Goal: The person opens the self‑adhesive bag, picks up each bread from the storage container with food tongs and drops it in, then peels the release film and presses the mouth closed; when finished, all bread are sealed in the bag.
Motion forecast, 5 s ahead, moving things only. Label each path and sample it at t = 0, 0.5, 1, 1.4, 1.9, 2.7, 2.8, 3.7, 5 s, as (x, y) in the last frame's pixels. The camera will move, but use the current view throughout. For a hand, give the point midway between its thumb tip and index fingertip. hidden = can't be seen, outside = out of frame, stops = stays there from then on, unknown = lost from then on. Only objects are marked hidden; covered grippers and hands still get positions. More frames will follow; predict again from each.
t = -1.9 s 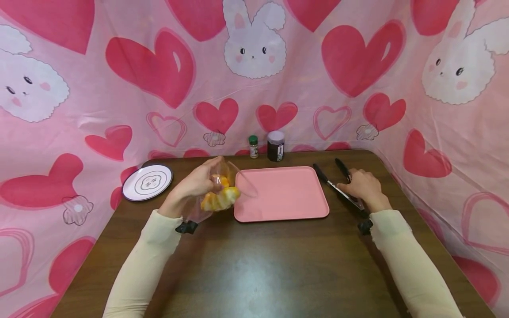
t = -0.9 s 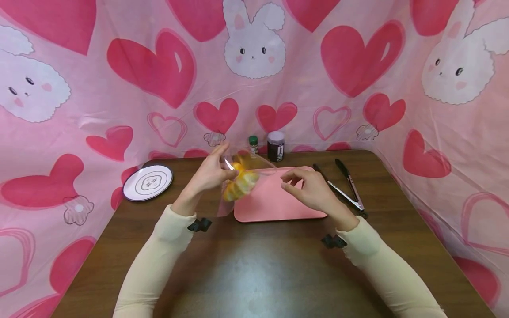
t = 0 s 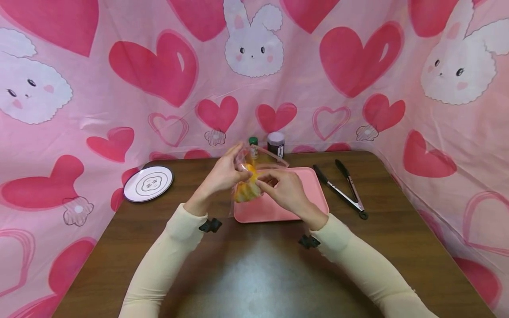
clear plastic bag with two breads: (249, 183) (251, 182) (258, 180) (264, 181) (273, 183) (272, 173) (271, 170) (258, 178) (258, 188)
left hand: (247, 158) (246, 157) (244, 151) (244, 154) (237, 158) (238, 149) (236, 146) (244, 143) (255, 151)
right hand: (256, 182) (259, 181) (270, 165) (276, 158) (283, 153) (304, 144) (306, 144) (303, 156) (276, 153)

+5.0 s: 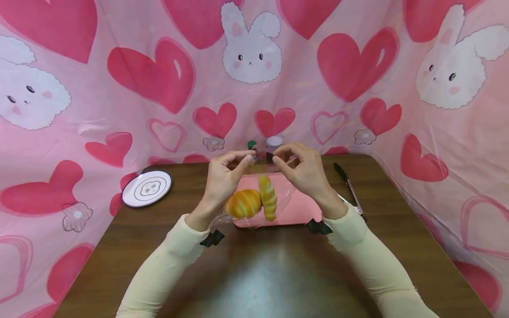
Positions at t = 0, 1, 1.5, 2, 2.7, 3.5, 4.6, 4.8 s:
right hand: (274, 158) (257, 156) (256, 160) (259, 158) (261, 156) (264, 152) (279, 142) (275, 146)

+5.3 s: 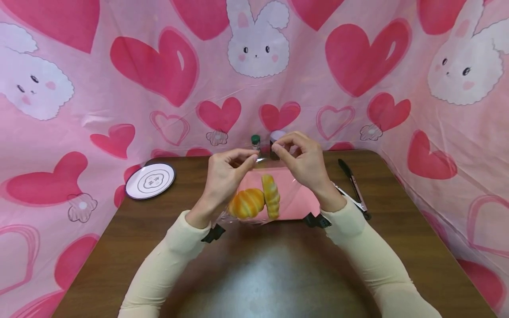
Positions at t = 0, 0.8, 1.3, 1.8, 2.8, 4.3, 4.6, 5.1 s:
clear plastic bag with two breads: (259, 193) (254, 187) (249, 186) (240, 184) (224, 182) stops
thin clear release film strip: (270, 156) (284, 147) (295, 145) (306, 145) (330, 149) (348, 209) stops
left hand: (258, 155) (246, 152) (235, 149) (222, 147) (209, 145) stops
right hand: (274, 148) (298, 136) (317, 133) (337, 131) (363, 131) (349, 183) (351, 181) (344, 171)

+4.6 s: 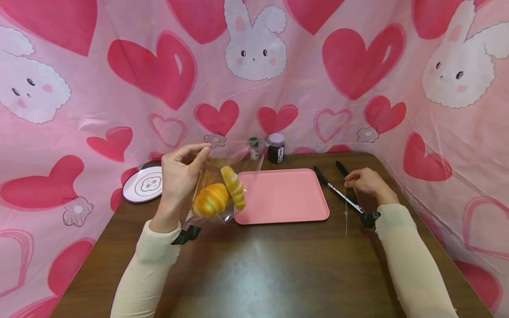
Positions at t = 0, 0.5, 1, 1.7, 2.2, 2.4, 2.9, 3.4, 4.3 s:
clear plastic bag with two breads: (224, 185) (226, 184) (230, 183) (238, 184) (242, 184) (240, 184) (243, 184) (258, 183) (261, 187)
left hand: (208, 147) (210, 147) (215, 147) (223, 150) (225, 153) (227, 153) (222, 155) (222, 159) (218, 159)
right hand: (348, 183) (342, 173) (308, 168) (281, 166) (282, 162) (279, 165) (283, 162) (296, 155) (300, 153)

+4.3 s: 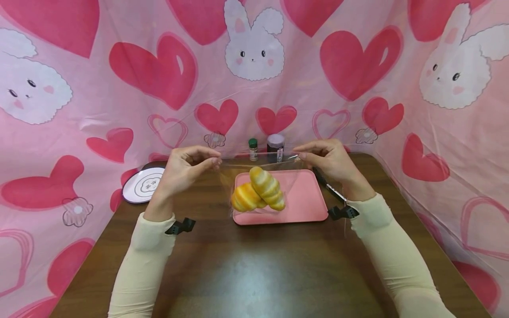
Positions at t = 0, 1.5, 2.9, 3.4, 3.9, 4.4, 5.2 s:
clear plastic bag with two breads: (258, 186) (257, 185) (278, 185) (273, 193) (276, 194) (275, 191) (275, 185)
left hand: (217, 159) (218, 166) (234, 175) (270, 169) (270, 177) (255, 183) (232, 183)
right hand: (297, 154) (300, 159) (290, 151) (283, 160) (281, 162) (284, 159) (292, 150)

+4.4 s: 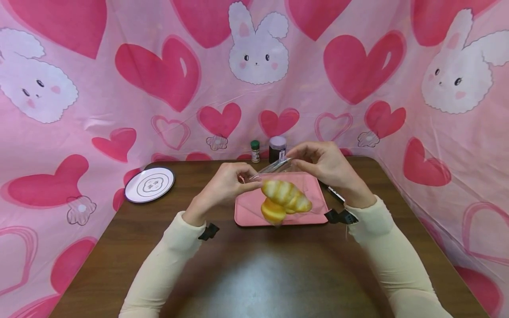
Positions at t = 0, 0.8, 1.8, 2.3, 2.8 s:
clear plastic bag with two breads: (281, 193) (280, 188) (252, 185) (224, 199) (205, 214)
left hand: (260, 186) (237, 186) (214, 167) (195, 172) (186, 182)
right hand: (290, 161) (298, 153) (287, 156) (260, 177) (249, 191)

